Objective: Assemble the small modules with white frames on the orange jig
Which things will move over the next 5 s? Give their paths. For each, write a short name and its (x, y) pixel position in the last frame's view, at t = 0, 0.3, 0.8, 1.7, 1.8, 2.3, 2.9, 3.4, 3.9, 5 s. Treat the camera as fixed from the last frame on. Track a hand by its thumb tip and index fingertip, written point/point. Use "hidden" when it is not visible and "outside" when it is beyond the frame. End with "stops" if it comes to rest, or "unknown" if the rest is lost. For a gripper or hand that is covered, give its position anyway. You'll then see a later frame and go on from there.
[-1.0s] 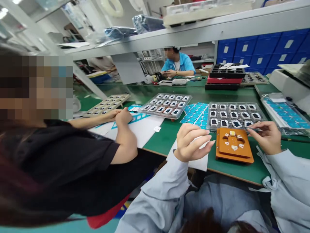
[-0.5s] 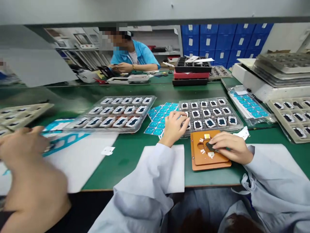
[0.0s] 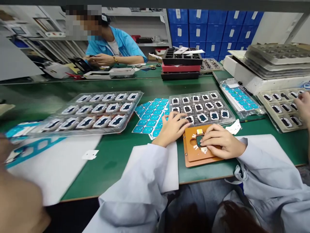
white plastic module frame: (190, 119) (190, 118) (202, 133) (213, 129) (211, 129) (210, 132) (208, 132) (201, 139) (201, 140) (206, 125)
teal-backed dark insert: (200, 140) (201, 141) (203, 142) (203, 142) (203, 142) (203, 141) (203, 141) (202, 140) (201, 140) (206, 125)
left hand: (189, 123)/(188, 124) (190, 122)/(189, 123) (205, 142)/(207, 137) (204, 153)/(210, 139) (203, 150)/(207, 140) (203, 153)/(205, 145) (201, 150)/(202, 145) (201, 148)/(196, 132) (201, 148)/(196, 138) (168, 132)/(164, 128)
right hand: (207, 146)/(202, 148) (207, 144)/(204, 143) (206, 138)/(203, 126) (208, 136)/(206, 124) (208, 130)/(207, 125) (209, 124)/(205, 122) (211, 137)/(208, 130) (205, 147)/(205, 142) (205, 148)/(205, 145) (208, 133)/(202, 120)

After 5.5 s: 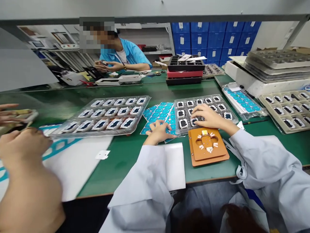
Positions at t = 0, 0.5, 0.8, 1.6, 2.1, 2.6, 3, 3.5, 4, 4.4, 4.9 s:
white plastic module frame: (183, 123) (184, 124) (185, 125) (218, 117) (217, 119) (215, 121) (215, 121) (216, 121) (216, 130) stops
left hand: (176, 137)/(171, 132) (176, 136)/(172, 132) (176, 137)/(173, 132) (173, 136)/(169, 131) (161, 127)/(153, 125) (163, 127)/(148, 122) (172, 136)/(166, 130) (175, 137)/(169, 134) (173, 140)/(169, 135) (173, 141)/(169, 137) (187, 135)/(189, 134)
right hand: (194, 123)/(190, 121) (184, 129)/(182, 128) (186, 130)/(183, 128) (221, 120)/(221, 113) (220, 121)/(220, 116) (219, 122)/(218, 118) (218, 123)/(217, 118) (220, 121)/(218, 115) (221, 132)/(217, 126) (222, 134)/(220, 130) (222, 136)/(218, 128)

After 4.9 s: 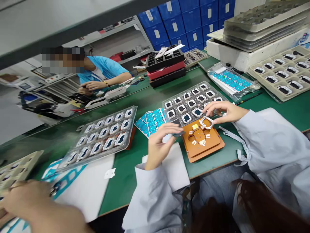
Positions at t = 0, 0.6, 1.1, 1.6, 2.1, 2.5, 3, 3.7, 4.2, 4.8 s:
white plastic module frame: (206, 122) (205, 124) (206, 124) (202, 121) (199, 124) (199, 122) (198, 134) (199, 133) (198, 133) (171, 119)
teal-backed dark insert: (179, 134) (199, 135) (199, 136) (201, 135) (199, 135) (199, 135) (198, 134) (199, 134) (198, 133) (171, 119)
left hand: (175, 134)/(178, 133) (191, 138)/(201, 135) (191, 138)/(201, 135) (191, 140)/(199, 139) (189, 135)/(192, 137) (194, 137)/(197, 131) (201, 142)/(193, 128) (201, 142)/(197, 127) (202, 140)/(196, 129) (169, 123)/(170, 123)
right hand: (212, 125)/(207, 118) (212, 128)/(207, 123) (211, 128)/(207, 124) (208, 119)/(202, 118) (204, 120)/(199, 116) (201, 128)/(204, 121) (202, 138)/(199, 132) (202, 142)/(199, 131) (203, 132)/(198, 126) (205, 115)/(205, 110)

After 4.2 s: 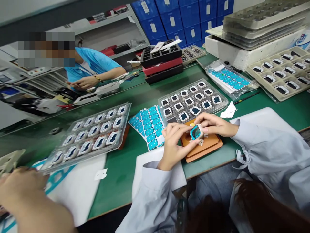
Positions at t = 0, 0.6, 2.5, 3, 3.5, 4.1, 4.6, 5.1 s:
white plastic module frame: (196, 133) (167, 117) (171, 121) stops
white plastic module frame: (208, 92) (208, 92) (206, 94) (204, 107) (202, 124) (202, 122) (196, 133) (197, 130)
teal-backed dark insert: (196, 133) (167, 117) (171, 121) stops
teal-backed dark insert: hidden hidden (156, 128) (176, 131) (200, 134) (198, 134) (196, 132) (197, 130)
left hand: (200, 140)/(194, 128) (166, 122)/(166, 121) (160, 128)/(156, 123) (198, 136)/(203, 129) (202, 144)/(202, 138) (196, 142)/(198, 141) (198, 140)/(193, 126) (194, 143)/(194, 124)
right hand: (201, 132)/(196, 125) (204, 114)/(204, 108) (202, 93)/(203, 93) unknown

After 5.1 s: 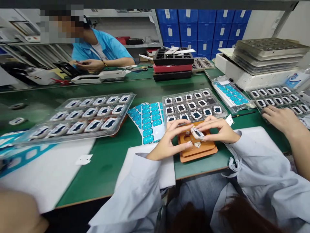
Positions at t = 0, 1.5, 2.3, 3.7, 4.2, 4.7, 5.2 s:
white plastic module frame: (197, 133) (203, 112) (193, 129) (212, 101) hidden hidden hidden
teal-backed dark insert: (197, 133) (203, 112) (193, 129) (212, 101) hidden hidden hidden
left hand: (192, 144)/(194, 128) (163, 120)/(164, 116) (193, 137)/(189, 126) (161, 123)/(155, 121) (162, 123)/(157, 124) (152, 118)/(152, 117) (189, 130)/(193, 134)
right hand: (202, 140)/(198, 133) (207, 109)/(205, 113) (197, 128)/(192, 131) (214, 104)/(208, 101) (211, 107)/(202, 106) (203, 107)/(201, 103) (207, 107)/(202, 105)

